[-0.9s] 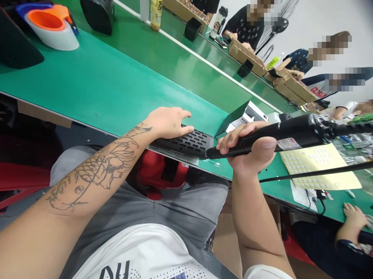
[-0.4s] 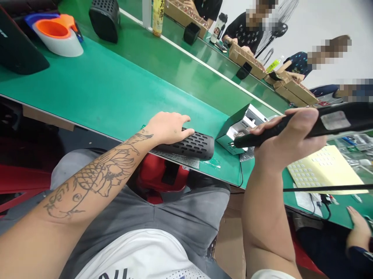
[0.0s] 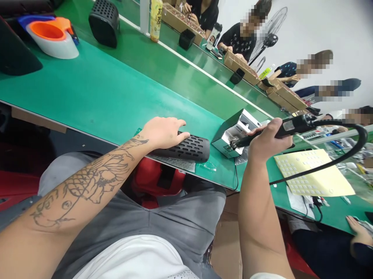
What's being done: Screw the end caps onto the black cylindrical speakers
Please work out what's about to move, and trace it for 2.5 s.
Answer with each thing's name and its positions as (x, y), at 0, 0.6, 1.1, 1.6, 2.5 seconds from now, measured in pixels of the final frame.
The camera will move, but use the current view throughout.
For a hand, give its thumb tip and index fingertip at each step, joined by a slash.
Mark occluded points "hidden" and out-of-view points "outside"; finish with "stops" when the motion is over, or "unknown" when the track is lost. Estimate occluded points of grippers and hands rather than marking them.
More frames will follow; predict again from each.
black electric screwdriver: (274, 132) (271, 135) (233, 128) (227, 129) (279, 129)
right hand: (276, 119)/(265, 126) (278, 118)/(241, 121) (221, 113)/(211, 128) (209, 122)/(203, 127) (287, 111)/(279, 120)

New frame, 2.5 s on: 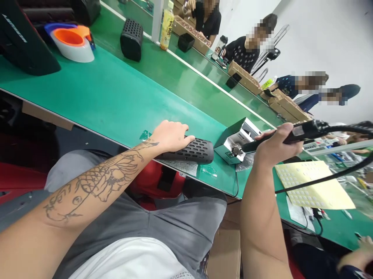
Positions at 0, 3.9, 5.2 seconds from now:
black electric screwdriver: (280, 138) (292, 163) (176, 133)
black cylindrical speaker: (186, 150) (184, 148) (187, 78)
black cylindrical speaker: (132, 40) (132, 40) (152, 41)
left hand: (193, 136)/(185, 132) (158, 162)/(167, 121) (163, 62)/(146, 49)
right hand: (288, 121)/(280, 130) (353, 194)/(250, 165) (186, 114)/(178, 123)

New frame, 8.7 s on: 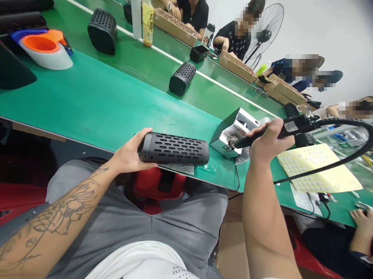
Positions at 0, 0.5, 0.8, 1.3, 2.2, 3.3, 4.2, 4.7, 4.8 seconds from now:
black electric screwdriver: (273, 132) (279, 146) (237, 135) (226, 134) (285, 121) (191, 110) (162, 121) (286, 120) (286, 124)
left hand: (156, 164)/(151, 129) (156, 163)/(152, 129) (156, 163)/(154, 129) (156, 164)/(154, 130) (157, 163)/(153, 130) (159, 164)/(156, 129) (161, 164)/(156, 129) (168, 183)/(148, 163) (175, 196)/(168, 177)
right hand: (276, 117)/(262, 127) (314, 121)/(253, 131) (243, 115)/(216, 127) (211, 127)/(202, 137) (288, 102)/(271, 116) (201, 84)/(172, 108) (130, 122)/(151, 126) (287, 90)/(271, 111) (288, 101)/(278, 117)

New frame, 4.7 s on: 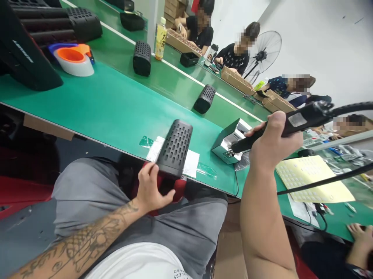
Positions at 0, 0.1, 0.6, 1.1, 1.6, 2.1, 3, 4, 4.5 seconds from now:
black electric screwdriver: (280, 130) (281, 134) (274, 141) (273, 159) (256, 155) (249, 152) (271, 140) (224, 133) (220, 136)
left hand: (171, 184)/(157, 162) (177, 197)/(174, 177) (184, 163)/(200, 147) (178, 163)/(188, 142) (178, 163)/(188, 141) (179, 162)/(188, 141) (182, 132)/(179, 125) stops
right hand: (280, 106)/(268, 122) (282, 114)/(274, 128) (278, 124)/(265, 135) (266, 157)/(246, 153) (252, 149)/(235, 150) (241, 148)/(230, 148) (278, 122)/(264, 135) (210, 128)/(207, 133) (204, 134)/(204, 137)

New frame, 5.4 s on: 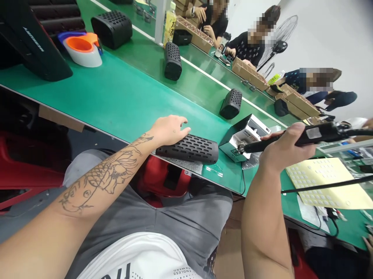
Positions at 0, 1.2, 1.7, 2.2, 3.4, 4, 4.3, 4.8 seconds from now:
black electric screwdriver: (288, 138) (215, 112) (198, 112) (195, 115) (304, 152) (262, 150) (277, 153) (336, 164)
black cylindrical speaker: (188, 148) (177, 149) (173, 148) (174, 149) (208, 106) (223, 92) stops
black cylindrical speaker: (173, 60) (173, 60) (173, 60) (173, 60) (173, 60) (173, 60) (202, 35) (185, 126)
left hand: (188, 128)/(185, 123) (183, 131)/(185, 127) (184, 130)/(184, 130) (184, 130)/(187, 126) (194, 122)/(189, 101) (200, 84)/(185, 69) (188, 77)/(173, 65) (153, 136)/(157, 112)
right hand: (293, 123)/(289, 129) (192, 100)/(187, 112) (173, 102)/(177, 123) (170, 105)/(177, 119) (326, 139)/(296, 143) (286, 148)/(265, 139) unknown

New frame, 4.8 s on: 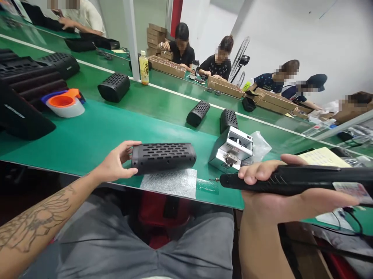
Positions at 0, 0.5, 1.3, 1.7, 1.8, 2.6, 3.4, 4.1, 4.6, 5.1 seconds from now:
black electric screwdriver: (297, 181) (250, 164) (221, 158) (237, 156) (262, 146) (272, 155) (200, 157) (195, 159) (258, 139) (260, 148)
black cylindrical speaker: (163, 157) (165, 167) (169, 169) (167, 168) (168, 167) (174, 168) (173, 167) (173, 167) (176, 168) (179, 168)
left hand: (138, 170)/(141, 144) (145, 185)/(144, 156) (145, 186)/(145, 156) (145, 183)/(146, 155) (147, 182)/(148, 155) (155, 184)/(153, 153) (157, 185)/(155, 154) (157, 184)/(155, 155) (160, 186)/(156, 157) (162, 186)/(158, 158)
right hand: (367, 193)/(277, 158) (263, 169)/(229, 153) (217, 169)/(205, 158) (245, 154)/(223, 149) (273, 136)/(246, 137) (286, 144)/(254, 144) (189, 162)/(188, 154) (184, 168)/(185, 156) (261, 123)/(250, 133) (269, 133)/(252, 141)

